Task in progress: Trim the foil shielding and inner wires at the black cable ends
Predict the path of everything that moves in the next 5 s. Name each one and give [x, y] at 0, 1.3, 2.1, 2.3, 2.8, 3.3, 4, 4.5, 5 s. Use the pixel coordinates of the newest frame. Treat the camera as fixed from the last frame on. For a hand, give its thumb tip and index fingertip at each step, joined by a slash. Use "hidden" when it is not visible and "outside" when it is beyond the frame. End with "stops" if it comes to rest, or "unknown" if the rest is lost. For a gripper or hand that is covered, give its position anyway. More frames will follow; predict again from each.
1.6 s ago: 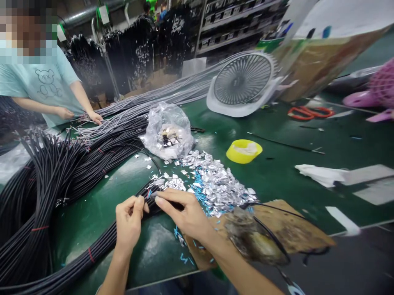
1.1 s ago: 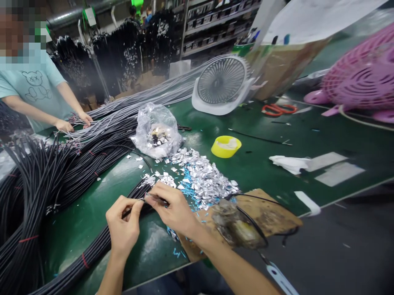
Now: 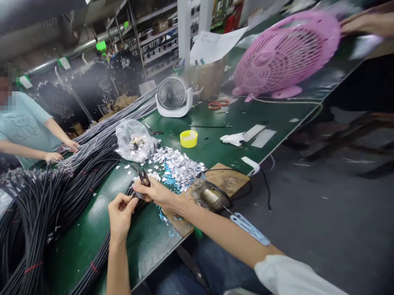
small black wire snips: [145, 179] [147, 187] [149, 198] [149, 198] [151, 196] [153, 197] [143, 199] [142, 201] [146, 180]
black cable with stripped end: [132, 197] [129, 195] [121, 205] [123, 205] [125, 203] [130, 203] [131, 206] [132, 202] [134, 200]
left hand: [136, 197]/[134, 204] [130, 196]/[131, 187] [125, 202]/[127, 202] [127, 203]/[129, 202] [129, 203]/[130, 199] [127, 202]/[138, 219] [134, 203]/[140, 215] [133, 197]/[140, 210] [136, 198]/[139, 212]
right hand: [131, 183]/[142, 196] [136, 188]/[143, 197] [132, 197]/[130, 205] [131, 197]/[133, 208] [134, 195]/[134, 205] [136, 195]/[135, 203] [138, 199]/[140, 204] [138, 192]/[140, 202] [132, 187]/[141, 195]

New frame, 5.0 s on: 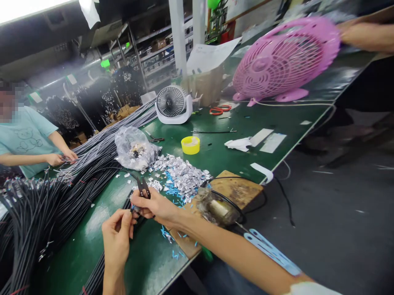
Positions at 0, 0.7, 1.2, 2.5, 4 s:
small black wire snips: [143, 189] [148, 190] [148, 202] [150, 199] [152, 202]
left hand: [132, 210]/[137, 226] [131, 210]/[136, 222] [126, 211]/[127, 222] [128, 211]/[130, 221] [129, 210]/[132, 219]
right hand: [127, 197]/[138, 206] [133, 188]/[146, 202] [134, 202]/[136, 211] [138, 204]/[137, 211] [138, 201]/[136, 212]

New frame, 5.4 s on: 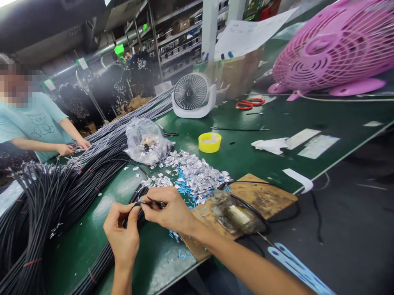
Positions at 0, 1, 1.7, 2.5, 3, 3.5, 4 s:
small black wire snips: [156, 204] [177, 186] [176, 184] [175, 193] [176, 204] hidden hidden
black cable with stripped end: hidden [135, 199] [139, 197] [150, 201] stops
left hand: [134, 206]/[135, 216] [138, 202]/[138, 199] [145, 194]/[138, 181] [151, 201]/[156, 199] [151, 205]/[155, 201] [151, 209]/[154, 200] [152, 209]/[153, 200]
right hand: [145, 204]/[144, 214] [166, 179]/[160, 190] [163, 179]/[155, 178] [160, 190]/[157, 180] [163, 197]/[159, 189] stops

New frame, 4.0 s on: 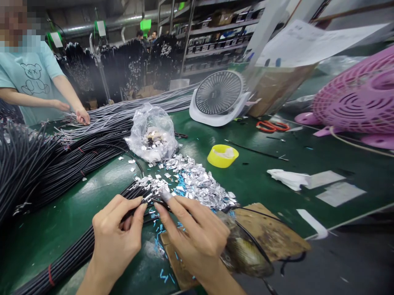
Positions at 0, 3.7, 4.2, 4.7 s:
black cable with stripped end: [140, 206] hidden hidden [141, 217]

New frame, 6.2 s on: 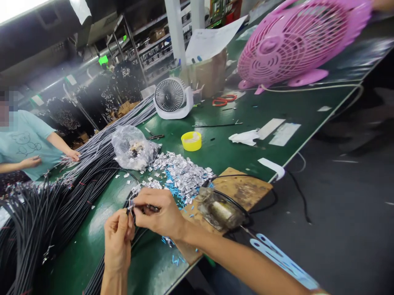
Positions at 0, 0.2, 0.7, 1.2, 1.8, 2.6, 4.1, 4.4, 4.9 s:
small black wire snips: [150, 208] [149, 216] [147, 196] [155, 205] [168, 188] [159, 203] [163, 206] [158, 211] [157, 211]
left hand: [131, 212]/[132, 231] [132, 211]/[133, 218] [127, 210]/[131, 204] [137, 211]/[142, 205] [128, 208]/[142, 222] [135, 212]/[137, 222] [130, 216]/[137, 219] [128, 215]/[135, 219] [123, 216]/[130, 217]
right hand: [137, 207]/[137, 217] [140, 208]/[138, 215] [140, 198]/[137, 206] [137, 206]/[140, 219] [149, 184]/[149, 191] [142, 199]/[146, 214] [143, 201]/[152, 217] [138, 208]/[142, 217] [141, 207]/[137, 216]

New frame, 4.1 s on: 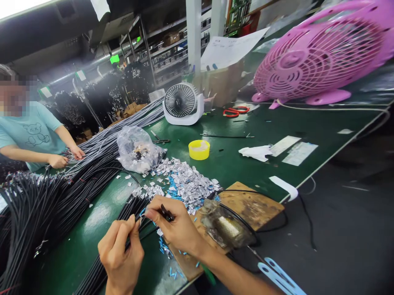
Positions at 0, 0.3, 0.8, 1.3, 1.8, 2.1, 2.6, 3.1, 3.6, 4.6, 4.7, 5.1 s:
small black wire snips: [166, 214] [161, 218] [160, 218] [162, 220] [163, 220] [163, 220] [162, 219] [163, 219] [164, 222] [166, 223] [170, 215] [189, 181]
black cable with stripped end: [136, 220] [134, 220] [129, 221] [131, 222] [131, 220] [131, 221] [131, 220] [132, 220] [131, 219] [144, 227] [144, 232] [136, 220]
left hand: [131, 220]/[138, 224] [129, 219]/[136, 224] [124, 220]/[131, 222] [125, 222]/[133, 223] [127, 222]/[133, 221] [127, 223]/[133, 221] [128, 222]/[133, 221] [128, 222]/[130, 220] [124, 218]/[135, 236] [145, 226]/[149, 230] [144, 232]/[148, 237] [139, 218]/[142, 216]
right hand: [146, 206]/[153, 224] [141, 212]/[143, 222] [143, 212]/[137, 220] [143, 212]/[146, 229] [144, 211]/[146, 228] [142, 210]/[147, 228] [143, 210]/[147, 227] [145, 209]/[145, 225] [146, 211]/[146, 229] [145, 220]/[149, 221] unknown

